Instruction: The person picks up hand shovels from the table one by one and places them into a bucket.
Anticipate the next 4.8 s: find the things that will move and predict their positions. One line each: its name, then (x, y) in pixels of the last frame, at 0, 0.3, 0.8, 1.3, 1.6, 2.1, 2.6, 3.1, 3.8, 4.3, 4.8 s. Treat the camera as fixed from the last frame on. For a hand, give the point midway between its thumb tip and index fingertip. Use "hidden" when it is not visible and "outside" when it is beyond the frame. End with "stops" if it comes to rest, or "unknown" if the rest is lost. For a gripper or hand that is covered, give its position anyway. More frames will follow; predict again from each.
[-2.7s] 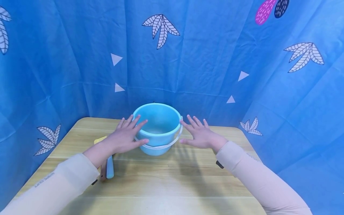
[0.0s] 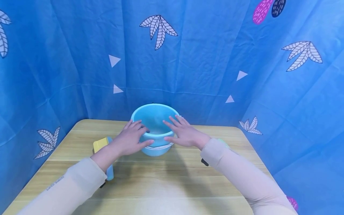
light blue bucket with white handle: (156, 130) (156, 130) (156, 130) (155, 130) (156, 130) (157, 130) (159, 132) (162, 133) (164, 136) (166, 137) (166, 138)
left hand: (149, 138) (148, 138) (147, 137) (147, 137) (147, 138) (147, 138) (149, 140) (151, 142) (153, 146) (155, 147) (156, 149)
right hand: (162, 130) (160, 131) (158, 134) (161, 138) (162, 139) (163, 140) (165, 142) (167, 144) (170, 147) (172, 149) (173, 151)

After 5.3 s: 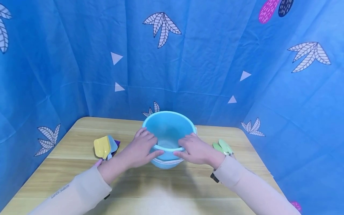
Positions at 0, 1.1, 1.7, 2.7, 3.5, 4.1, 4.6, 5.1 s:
left hand: (158, 150) (159, 157) (159, 157) (154, 147) (129, 139) (106, 143) (101, 154) (99, 163)
right hand: (176, 154) (178, 160) stops

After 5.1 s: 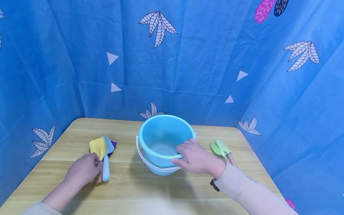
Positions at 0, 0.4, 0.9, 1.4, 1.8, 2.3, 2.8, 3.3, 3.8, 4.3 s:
yellow shovel with wooden handle: (101, 159) (101, 158) (102, 159) (101, 158) (101, 158) (99, 157) (99, 156) (97, 155) (97, 153) (96, 150)
left hand: (95, 164) (97, 166) (98, 172) (99, 177) (99, 176) (99, 172) (97, 168) (91, 163) (90, 157) (90, 159)

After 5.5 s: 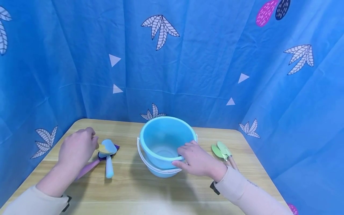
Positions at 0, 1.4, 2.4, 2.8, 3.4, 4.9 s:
yellow shovel with wooden handle: (99, 147) (111, 137) (117, 126) (118, 121) (123, 118) (145, 126)
left hand: (92, 138) (106, 126) (109, 116) (110, 113) (113, 109) (137, 119)

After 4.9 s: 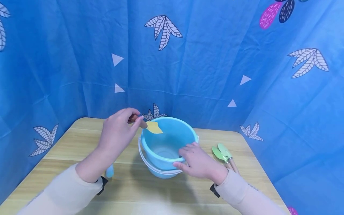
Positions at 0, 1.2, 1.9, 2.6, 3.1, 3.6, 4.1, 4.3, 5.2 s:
yellow shovel with wooden handle: (146, 125) (159, 139) (160, 144) (163, 146) (161, 146) (159, 147) stops
left hand: (138, 118) (155, 131) (158, 133) (163, 136) (159, 137) (157, 143) (155, 145) (155, 145) (155, 142)

